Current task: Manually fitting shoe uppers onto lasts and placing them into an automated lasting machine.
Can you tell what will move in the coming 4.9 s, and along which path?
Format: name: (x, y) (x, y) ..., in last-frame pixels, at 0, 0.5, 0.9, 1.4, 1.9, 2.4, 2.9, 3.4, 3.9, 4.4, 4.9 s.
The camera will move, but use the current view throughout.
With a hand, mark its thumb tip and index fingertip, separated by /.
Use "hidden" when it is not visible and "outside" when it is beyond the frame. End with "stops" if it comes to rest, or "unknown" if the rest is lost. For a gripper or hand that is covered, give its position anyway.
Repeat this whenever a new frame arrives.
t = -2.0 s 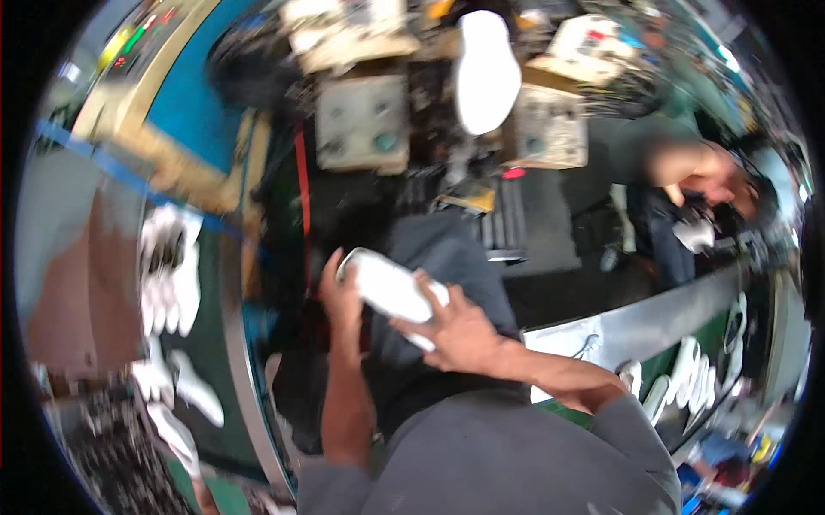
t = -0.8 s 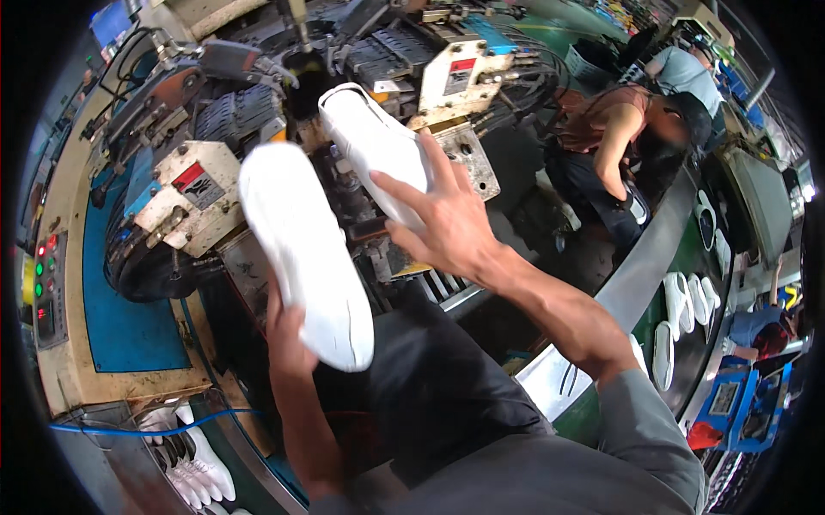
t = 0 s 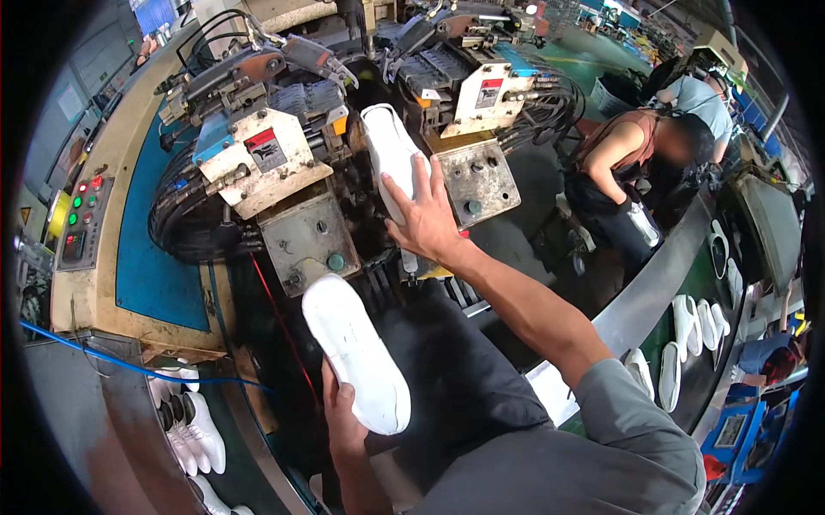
white lace-up shoe on a last: (357, 353) (378, 318) (382, 303) (422, 333) (482, 361) (464, 369) (454, 375) (458, 368) (490, 387) (331, 455) outside
white lace-up shoe on a last: (394, 160) (372, 121) stops
metal lasting pliers: (572, 371) (572, 371) (572, 371) (572, 371) (582, 368) (561, 328) (470, 319) (532, 331) (552, 356) (569, 379) (583, 400)
left hand: (346, 386)/(332, 343) (391, 365)/(348, 325) (399, 357)/(358, 323) (422, 374)/(391, 333) (474, 387)/(445, 350) (463, 392)/(432, 357) (458, 393)/(425, 363) (460, 406)/(428, 364) (472, 425)/(457, 404) (387, 453)/(327, 438) outside
right hand: (392, 223)/(386, 177) (365, 167)/(362, 126) (358, 139)/(361, 96) (410, 275)/(387, 244) (574, 347)/(595, 345) (550, 343)/(547, 326) (479, 333)/(481, 322) (530, 351)/(537, 338) (536, 372)/(499, 335) (405, 336)/(390, 321) (514, 304)/(509, 304)

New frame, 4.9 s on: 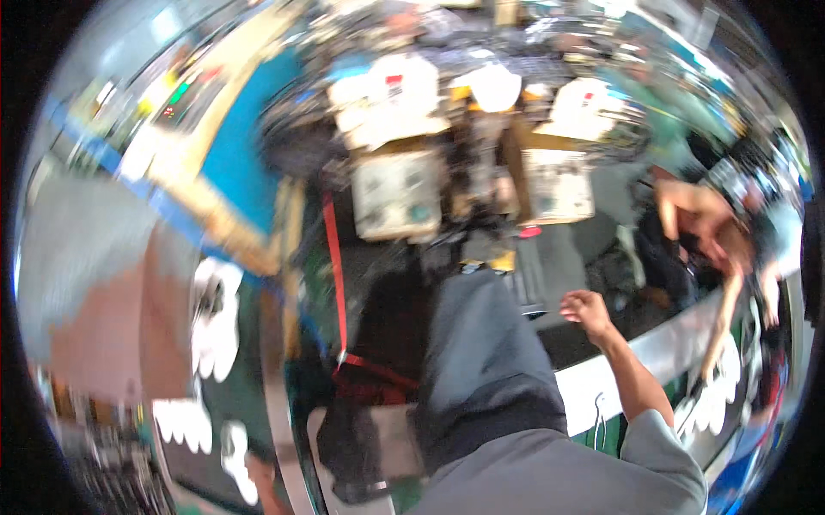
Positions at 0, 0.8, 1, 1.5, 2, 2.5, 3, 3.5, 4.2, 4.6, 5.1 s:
white lace-up shoe on a last: (239, 461) (235, 449) (235, 446) (232, 436) stops
white lace-up shoe on a last: (494, 88) (509, 120) (511, 130) (559, 207) (340, 356) (253, 434) stops
white lace-up shoe on a last: (612, 474) (612, 474) (612, 474) (612, 474) (612, 474) (612, 474) (612, 474) (613, 477) (648, 342) (483, 327) (445, 329)
left hand: (272, 454)/(254, 445) (471, 113)/(470, 126) (486, 118)/(486, 126) (503, 251)/(480, 202) (361, 355)/(335, 330) (275, 442)/(252, 430) (431, 298)/(433, 286) (514, 321)/(518, 314) (606, 293)/(614, 268) (440, 283)/(435, 273) (412, 301)/(406, 288)
right hand: (568, 299)/(563, 299) (493, 322)/(503, 294) (492, 316)/(502, 290) (566, 166)/(535, 154) (495, 245)/(489, 235) (600, 305)/(598, 300) outside (559, 485)/(578, 495) (611, 364)/(615, 351) (491, 392)/(477, 351) (481, 383)/(446, 367)

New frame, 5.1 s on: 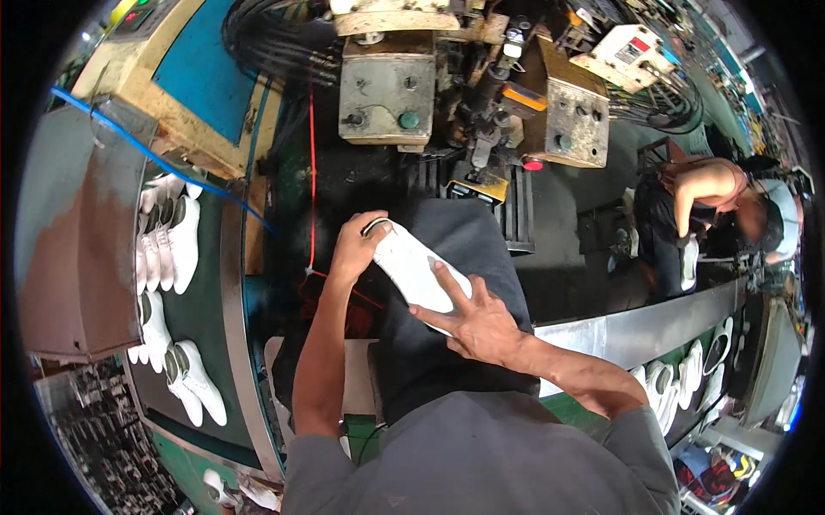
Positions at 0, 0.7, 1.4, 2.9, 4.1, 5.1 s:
white lace-up shoe on a last: (419, 273) (495, 225) (531, 46) (513, 45) (528, 46) (537, 20)
left hand: (386, 225)/(381, 209) (435, 179)/(430, 159) (477, 197)/(473, 177) (422, 257)/(419, 238) (461, 206)/(464, 189) (474, 188)/(474, 173)
right hand: (454, 331)/(416, 310) (519, 307)/(505, 258) (526, 99)/(526, 48) (503, 92)/(502, 49) (506, 91)/(511, 47) (512, 58)/(515, 28)

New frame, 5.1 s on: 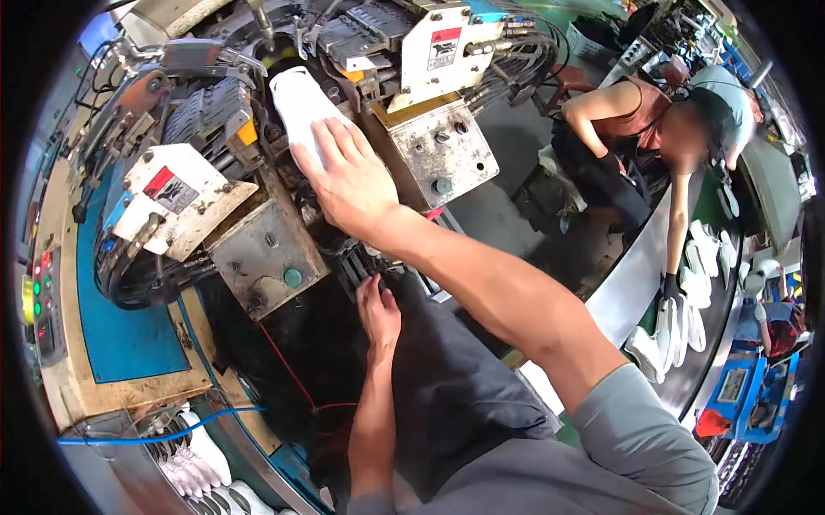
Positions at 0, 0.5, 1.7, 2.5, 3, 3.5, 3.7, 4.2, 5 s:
white lace-up shoe on a last: (311, 122) (282, 78) (308, 115) stops
white lace-up shoe on a last: (644, 354) (644, 354) (644, 354) (520, 337) (380, 404) (390, 403) (387, 400) (381, 398) (386, 390)
left hand: (386, 292)/(378, 279) (384, 309)/(382, 297) (358, 296)/(358, 287) (508, 309)/(506, 278) (325, 401)/(316, 390) (327, 384)/(321, 373) (327, 376)/(324, 371) (329, 385)/(329, 375) (326, 358)/(331, 355)
right hand: (318, 184)/(299, 148) (284, 129)/(272, 89) (640, 401)/(663, 381) (534, 362)/(540, 324) (435, 443)/(390, 441) (447, 440)/(402, 436) (441, 438)/(396, 431) (440, 432)/(396, 426) (438, 428)/(399, 416)

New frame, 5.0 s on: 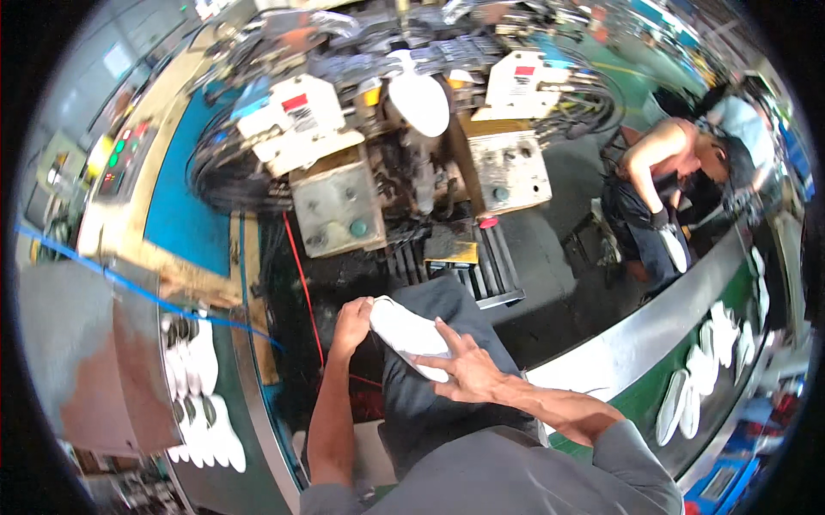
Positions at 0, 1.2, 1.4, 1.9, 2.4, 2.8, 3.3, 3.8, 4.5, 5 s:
white lace-up shoe on a last: (418, 100) (340, 292) (347, 315) (383, 278) (405, 251) (398, 257) (351, 375) (244, 486) (249, 495) (249, 495)
white lace-up shoe on a last: (412, 337) (439, 125) (431, 132) (425, 108) (405, 107) (417, 90) stops
left hand: (369, 302)/(373, 303) (295, 321)/(347, 296) (309, 328)/(348, 307) (357, 295)/(393, 291) (394, 274)/(399, 270) (389, 276)/(394, 268) (346, 385)/(380, 367) (282, 483)/(248, 482) (368, 350)/(366, 335) (433, 334)/(435, 320)
right hand: (443, 389)/(415, 363) (447, 185)/(438, 145) (429, 194)/(425, 153) (413, 157)/(415, 118) (403, 115)/(408, 77) (392, 140)/(394, 97) (361, 334)/(372, 303) (477, 318)/(475, 307) (468, 318)/(463, 312) (453, 329)/(451, 320)

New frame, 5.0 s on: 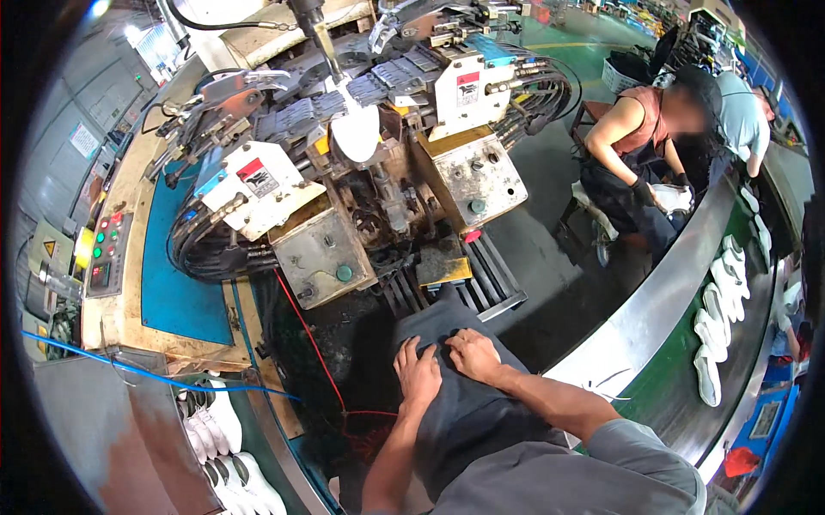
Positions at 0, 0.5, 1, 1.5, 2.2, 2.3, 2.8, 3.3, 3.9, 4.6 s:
white lace-up shoe on a last: (356, 130) (356, 130) (356, 130) (356, 130) (377, 159) (378, 165) (393, 214) (449, 363) (310, 475) outside
left hand: (435, 361)/(433, 347) (432, 355)/(429, 342) (433, 353)/(430, 341) (419, 331)/(420, 324) (344, 160)/(363, 166) (352, 162)/(369, 166) (377, 257)/(347, 213) (433, 391)/(411, 366) (349, 482)/(303, 473) outside
right hand: (453, 351)/(449, 344) (449, 350)/(446, 343) (451, 350)/(447, 342) (443, 347)/(445, 341) (446, 342)/(447, 338) (445, 341)/(446, 336) (451, 274)/(444, 270) (466, 324)/(413, 291) (404, 356)/(394, 344) (458, 333)/(454, 337)

